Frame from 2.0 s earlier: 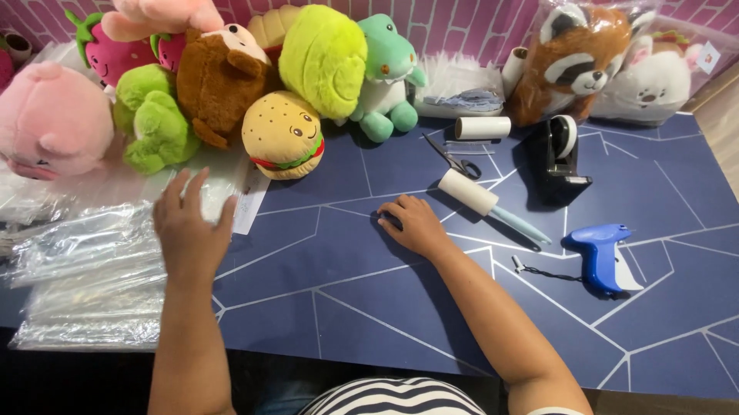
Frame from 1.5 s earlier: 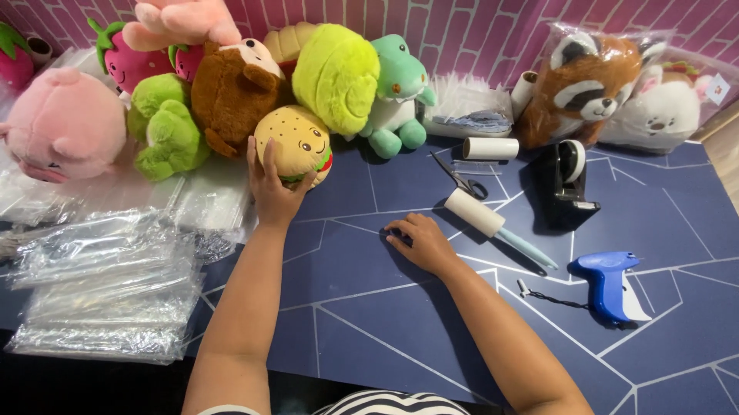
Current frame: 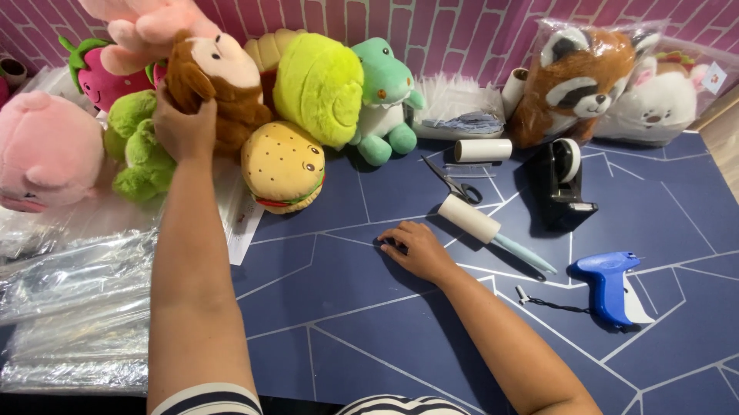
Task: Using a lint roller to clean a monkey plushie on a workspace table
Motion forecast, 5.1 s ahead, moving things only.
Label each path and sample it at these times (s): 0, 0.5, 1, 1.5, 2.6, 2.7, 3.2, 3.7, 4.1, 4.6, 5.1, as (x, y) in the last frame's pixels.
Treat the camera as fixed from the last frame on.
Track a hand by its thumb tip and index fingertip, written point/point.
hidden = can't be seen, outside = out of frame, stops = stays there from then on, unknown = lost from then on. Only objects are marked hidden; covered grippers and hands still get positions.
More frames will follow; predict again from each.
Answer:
brown monkey plushie: (217, 90) (185, 94) (359, 249) (377, 234) (390, 247) (386, 242) (354, 241) (358, 237) (364, 240) stops
lint roller with light blue handle: (484, 228) (484, 228) (484, 228) (484, 228) (477, 224) (479, 220) (409, 237) (438, 193) (430, 208) (407, 217) (409, 225)
hamburger plushie: (283, 167) (283, 167) (283, 167) (257, 142) stops
left hand: (208, 100)/(167, 80) (233, 140)/(226, 100) (320, 195)/(320, 174) (288, 179)/(289, 158) (370, 281)/(383, 253) (351, 256)/(373, 239) (312, 226)/(339, 224) (311, 226)/(331, 228) (323, 236)/(339, 232) stops
right hand: (382, 247)/(381, 240) (381, 251)/(381, 237) (384, 275)/(405, 209) (392, 269)/(422, 210) (487, 252)/(506, 224) (501, 237)/(509, 229) (435, 247)/(442, 236) (457, 215)/(468, 211) (442, 228)/(447, 218) (410, 273)/(409, 269) (497, 213)/(494, 205)

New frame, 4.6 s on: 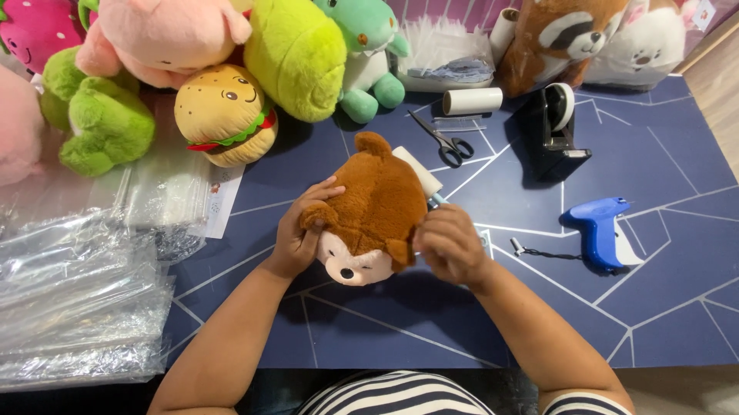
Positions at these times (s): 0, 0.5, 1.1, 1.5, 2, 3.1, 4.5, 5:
lint roller with light blue handle: (426, 184) (433, 194) (433, 194) (433, 194) (433, 194) (433, 194) (423, 157) (407, 153)
left hand: (321, 217)/(334, 210) (319, 215)/(334, 208) (320, 217)/(334, 211) (318, 217)/(332, 209) (320, 215)/(334, 209) (322, 212)/(338, 205) (323, 201)/(338, 200) (334, 174)/(333, 179)
right hand: (413, 246)/(412, 241) (496, 176)/(493, 166) (536, 189)/(532, 181) (458, 234)/(456, 222) (544, 180)/(538, 164) (399, 236)/(388, 209) (438, 186)/(445, 177) (429, 183)/(437, 200)

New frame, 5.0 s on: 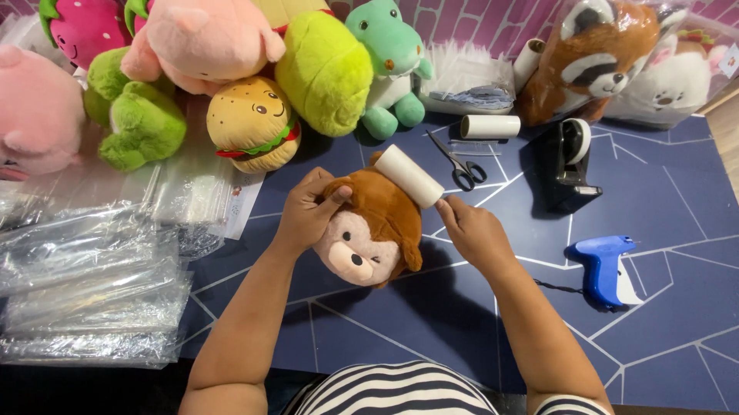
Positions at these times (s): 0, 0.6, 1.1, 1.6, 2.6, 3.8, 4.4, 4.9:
brown monkey plushie: (369, 226) (372, 227) (387, 201) (358, 193) (371, 204) (374, 214) (385, 243) (385, 235)
lint roller with light blue handle: (419, 183) (431, 171) (443, 156) (454, 162) (448, 169) (401, 220) (398, 186) (409, 172)
left hand: (349, 189)/(348, 192) (345, 185)/(342, 198) (362, 268)/(322, 161) (374, 238)/(321, 161) (367, 249)/(328, 176) (363, 232)/(346, 189) (364, 254)/(356, 203) (367, 258)/(351, 192)
right hand: (438, 203)/(445, 219) (441, 201)/(430, 189) (439, 212)/(444, 181) (463, 194)/(435, 193) (471, 207)/(458, 218) (456, 192)/(472, 224) (463, 173)/(474, 207) (471, 169)/(479, 204)

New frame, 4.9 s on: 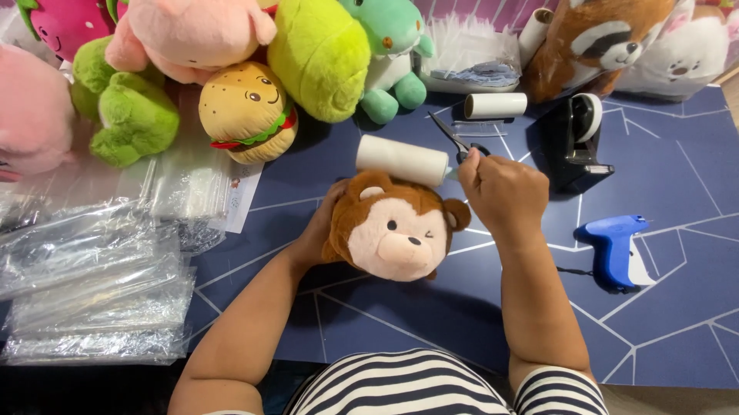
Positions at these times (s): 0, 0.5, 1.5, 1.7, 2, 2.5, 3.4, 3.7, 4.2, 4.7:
brown monkey plushie: (390, 226) (386, 206) (360, 167) (363, 173) (359, 168) (365, 174) (369, 193) (355, 194) (344, 189) (393, 232)
lint roller with light blue handle: (415, 164) (432, 151) (353, 233) (378, 197) (363, 217) (398, 215) (441, 210) (440, 184) (418, 152) (438, 173)
left hand: (372, 250)/(353, 182) (371, 263)/(338, 174) (380, 225)/(317, 176) (380, 223)/(314, 180) (361, 237)/(313, 170) (390, 213)/(342, 149) (367, 229)/(347, 158) (353, 223)/(333, 175) (320, 207)/(309, 190) (365, 238)/(360, 211)
right hand: (479, 155)/(486, 191) (496, 150)/(497, 193) (405, 214)/(419, 237) (435, 193)/(443, 227) (421, 203)/(433, 229) (456, 184)/(459, 208) (463, 172)/(454, 204) (443, 181)/(444, 209) (429, 178)/(432, 210) (473, 169)/(477, 197)

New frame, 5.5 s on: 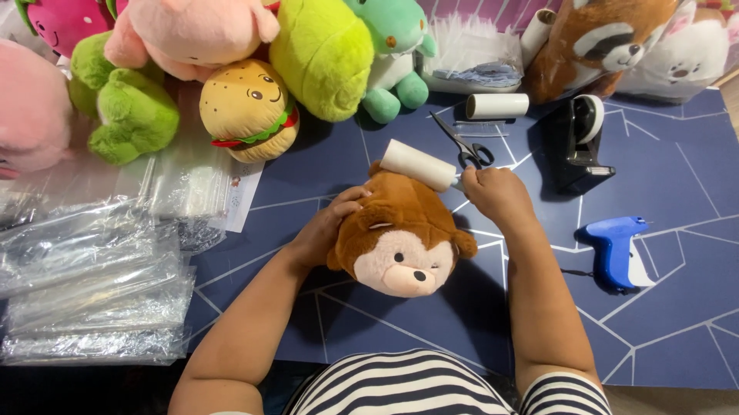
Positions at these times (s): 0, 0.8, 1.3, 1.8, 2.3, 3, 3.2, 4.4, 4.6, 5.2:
brown monkey plushie: (398, 234) (383, 196) (352, 167) (342, 163) (382, 207) (362, 189) (362, 184) (385, 192) (383, 196) (378, 191)
lint roller with light blue handle: (428, 169) (429, 141) (424, 146) (417, 149) (422, 154) (412, 170) (429, 150) (395, 195) (429, 149) (427, 151)
left hand: (369, 248)/(364, 209) (373, 233)/(332, 169) (366, 210)/(303, 161) (345, 214)/(325, 159) (357, 233)/(333, 158) (345, 213)/(293, 157) (348, 231)/(312, 153) (357, 246)/(338, 187) (360, 247)/(344, 190) (353, 242)/(333, 188)
right hand: (468, 171)/(474, 203) (463, 160)/(453, 198) (449, 164)/(441, 204) (441, 168)/(429, 205) (454, 166)/(452, 202) (445, 173)/(444, 213) (466, 161)/(458, 200) (441, 190)/(454, 223) (474, 160)/(474, 194) (470, 164)/(470, 198)

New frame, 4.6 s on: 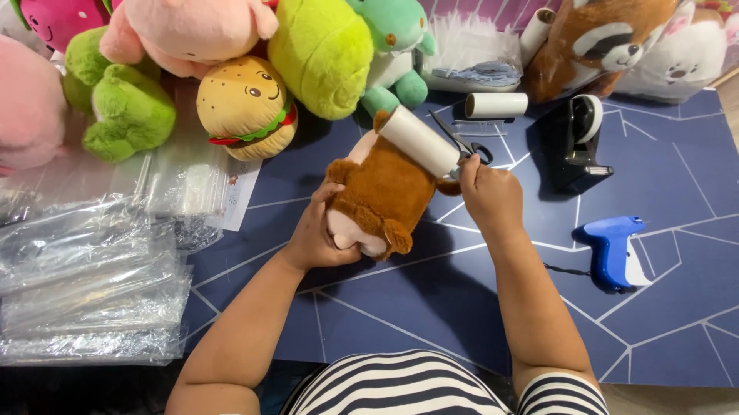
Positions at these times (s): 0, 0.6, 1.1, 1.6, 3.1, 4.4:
lint roller with light blue handle: (428, 148) (426, 149) (428, 150) (421, 153) (408, 167) (424, 165)
left hand: (358, 245)/(344, 188) (352, 240)/(332, 185) (359, 248)/(343, 194) (368, 247)/(353, 198) (357, 247)/(343, 200) (358, 251)/(345, 203)
right hand: (473, 158)/(473, 192) (469, 163)/(469, 197) (470, 164)/(475, 199) (463, 166)/(467, 205) (449, 171)/(455, 209) (470, 168)/(479, 212)

